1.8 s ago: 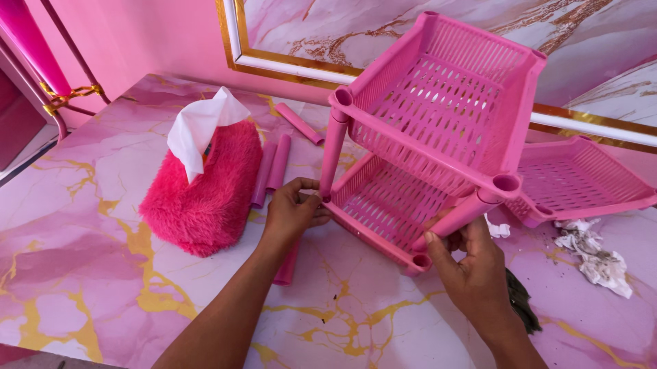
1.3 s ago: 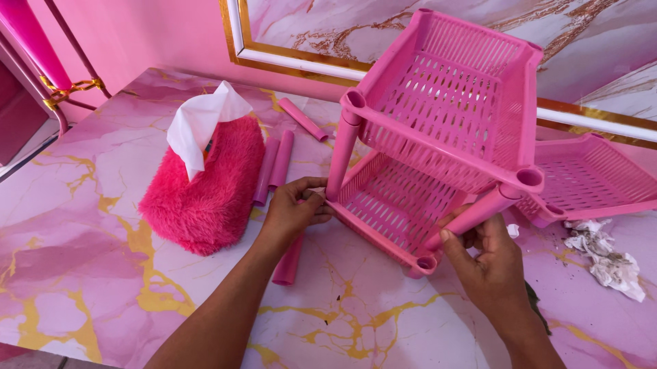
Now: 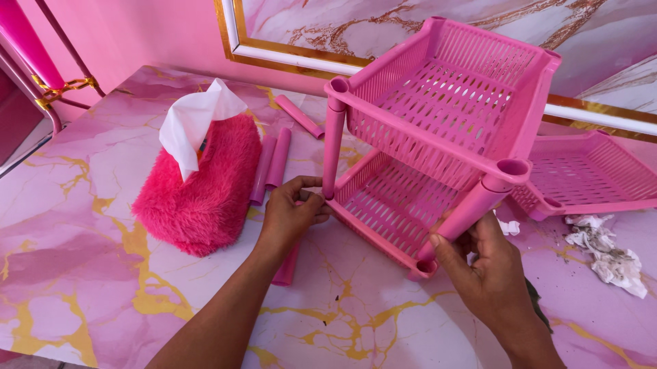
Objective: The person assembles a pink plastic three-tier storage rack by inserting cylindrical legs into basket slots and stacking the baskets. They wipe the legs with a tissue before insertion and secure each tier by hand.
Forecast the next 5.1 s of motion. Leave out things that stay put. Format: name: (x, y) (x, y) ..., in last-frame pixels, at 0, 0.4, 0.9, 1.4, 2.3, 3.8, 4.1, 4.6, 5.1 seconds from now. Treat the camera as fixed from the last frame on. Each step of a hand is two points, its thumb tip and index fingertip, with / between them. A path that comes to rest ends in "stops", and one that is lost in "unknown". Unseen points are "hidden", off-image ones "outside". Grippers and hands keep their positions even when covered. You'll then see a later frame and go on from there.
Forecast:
pink basket with four legs: (441, 105) (441, 102) (431, 120) (425, 116) (420, 107) (419, 119) (436, 119) (451, 109) (441, 117)
pink slotted base basket: (395, 207) (397, 208) (397, 201) (394, 203) (388, 199) (410, 207) (402, 182) (401, 179) (393, 181)
left hand: (321, 195)/(327, 184) (342, 205)/(318, 182) (429, 279)/(423, 251) (430, 278)/(415, 256) (324, 212)/(309, 192) (354, 239)/(365, 218) (397, 256)/(402, 238) (411, 271)/(409, 254) (418, 277)/(417, 255)
right hand: (438, 242)/(448, 222) (440, 240)/(449, 221) (437, 243)/(444, 220) (430, 244)/(440, 220) (436, 238)/(437, 231) (547, 209)/(577, 184) (414, 241)/(414, 226) (448, 209)/(451, 223) (437, 211)/(441, 228)

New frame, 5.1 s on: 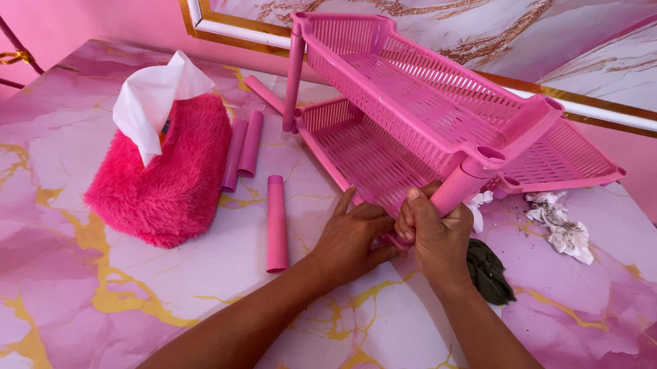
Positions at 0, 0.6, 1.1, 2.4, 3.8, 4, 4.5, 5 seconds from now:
pink basket with four legs: (419, 94) (399, 98) (401, 97) (426, 90) (417, 78) (419, 84) (403, 85) (406, 75)
pink slotted base basket: (370, 162) (364, 164) (370, 167) (398, 163) (359, 160) (357, 161) (344, 164) (372, 172)
left hand: (395, 257)/(393, 236) (355, 206)/(345, 187) (291, 161)/(279, 136) (354, 226)/(346, 186) (366, 245)/(358, 219) (369, 243)/(359, 221) (369, 241)/(361, 219) (311, 183)/(309, 154)
right hand: (414, 191)/(418, 207) (413, 195)/(424, 208) (460, 166)/(463, 181) (349, 191)/(345, 177) (367, 175)/(366, 189) (368, 183)/(369, 195) (359, 177)/(369, 200) (427, 162)/(427, 157)

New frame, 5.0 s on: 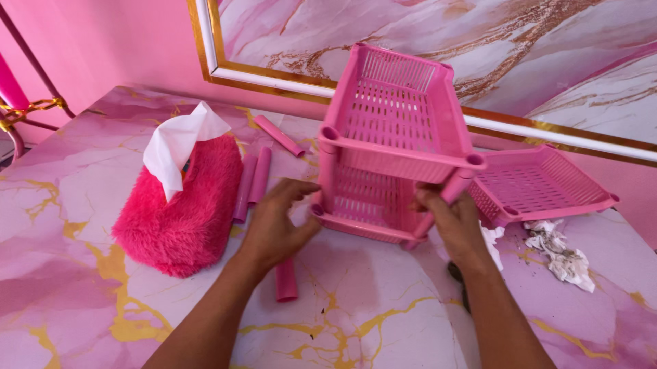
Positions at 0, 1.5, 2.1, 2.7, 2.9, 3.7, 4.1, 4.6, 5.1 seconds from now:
pink slotted base basket: (372, 203) (366, 176) (356, 174) (373, 192) (377, 191) (374, 200) (373, 200) (371, 195) (377, 196)
left hand: (315, 214)/(312, 188) (378, 270)/(377, 243) (380, 265)/(372, 246) (306, 167)/(273, 133) (318, 153)/(314, 155) (313, 162)/(301, 144) (280, 101)/(298, 121) (282, 105)/(298, 120) (323, 136)/(279, 98)
right hand: (423, 192)/(422, 187) (397, 193)/(401, 212) (383, 203)/(391, 222) (460, 196)/(470, 206) (465, 181)/(468, 193) (466, 181)/(467, 195) (478, 193)/(477, 178) (517, 145)/(493, 155) (525, 147)/(483, 158)

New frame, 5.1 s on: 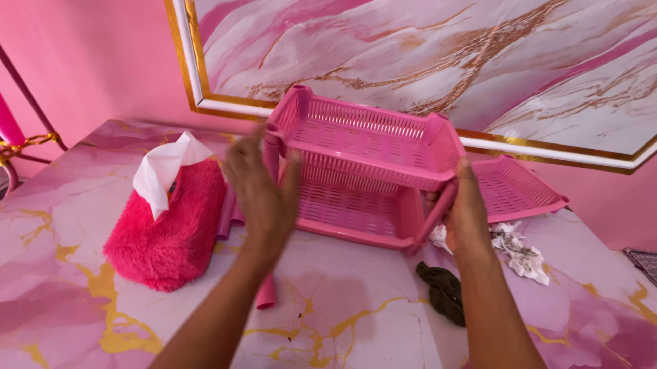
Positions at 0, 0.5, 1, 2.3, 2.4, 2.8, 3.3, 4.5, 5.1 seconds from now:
pink basket with four legs: (364, 141) (364, 135) (367, 126) (360, 132) (361, 132) (366, 137) (363, 136) (370, 110) (368, 111)
pink slotted base basket: (351, 208) (329, 192) (327, 187) (350, 195) (351, 197) (357, 198) (361, 198) (368, 171) (355, 167)
left hand: (298, 155)/(261, 127) (408, 219)/(374, 175) (377, 210)/(343, 169) (293, 186)/(285, 149) (286, 181)/(281, 146) (331, 175)/(321, 133) (331, 169)/(336, 144) (333, 152)/(353, 111) (325, 212)/(328, 175)
right hand: (468, 162)/(438, 173) (428, 215)/(417, 199) (322, 150)/(323, 141) (465, 165)/(467, 143) (468, 169)/(478, 136) (438, 180)/(459, 144) (437, 180)/(456, 150) (445, 198)/(456, 183) (439, 218)/(441, 206)

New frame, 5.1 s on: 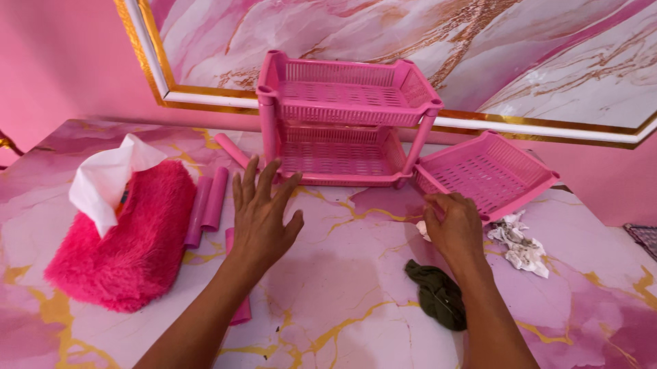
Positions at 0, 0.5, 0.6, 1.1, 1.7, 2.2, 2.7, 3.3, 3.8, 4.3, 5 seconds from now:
pink slotted basket without legs: (486, 178) (486, 178) (486, 178) (483, 177) (471, 219) (404, 255) (368, 260) (363, 253) (319, 240) (335, 234) (338, 232)
pink cylindrical leg: (237, 282) (234, 285) (234, 286) (259, 283) (262, 290) (251, 284) (240, 278) (241, 276) (215, 301) (199, 270) (284, 306)
left hand: (299, 214)/(299, 173) (253, 254)/(240, 219) (254, 256)/(243, 220) (283, 261)/(277, 229) (294, 257)/(289, 232) (323, 300)/(302, 230) (282, 282)/(266, 226) (263, 271)/(261, 239) (246, 257)/(239, 227) (249, 236)/(245, 218) (312, 268)/(303, 225)
right hand: (429, 210)/(430, 196) (414, 236)/(417, 224) (418, 236)/(420, 229) (461, 222)/(466, 200) (523, 243)/(520, 217) (393, 329)/(379, 299) (332, 336)/(316, 313) (395, 298)/(378, 278) (340, 275)/(330, 257) (331, 283)/(327, 256) (315, 304)/(307, 294)

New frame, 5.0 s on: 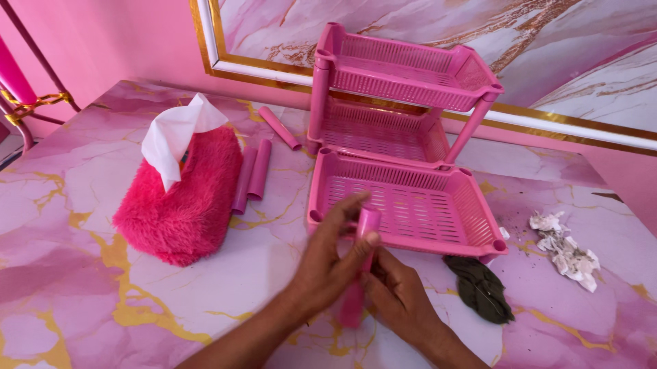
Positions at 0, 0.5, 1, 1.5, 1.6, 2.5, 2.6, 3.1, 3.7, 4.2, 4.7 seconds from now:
pink slotted basket without legs: (402, 205) (416, 204) (437, 193) (444, 215) (443, 211) (425, 196) (425, 196) (427, 197) (436, 208) (433, 196) (430, 195)
pink cylindrical leg: (360, 264) (404, 240) (412, 245) (386, 256) (390, 255) (395, 260) (393, 267) (458, 261) (426, 255) (394, 267) (386, 271)
left hand: (374, 237)/(366, 195) (341, 228)/(337, 214) (346, 165)/(361, 181) (347, 188)/(363, 179) (346, 187)/(362, 179) (330, 169)/(345, 171) (327, 168)/(345, 172) (328, 170)/(343, 175) (389, 234)/(384, 228) (350, 190)/(349, 203) (347, 186)/(343, 203)
right hand: (366, 274)/(356, 265) (408, 247)/(398, 245) (420, 252)/(407, 253) (393, 266)/(382, 262) (395, 266)/(384, 261) (414, 261)/(391, 240) (415, 267)/(392, 241) (423, 276)/(421, 247) (423, 271)/(409, 264) (397, 286)/(387, 287) (389, 291)/(381, 293)

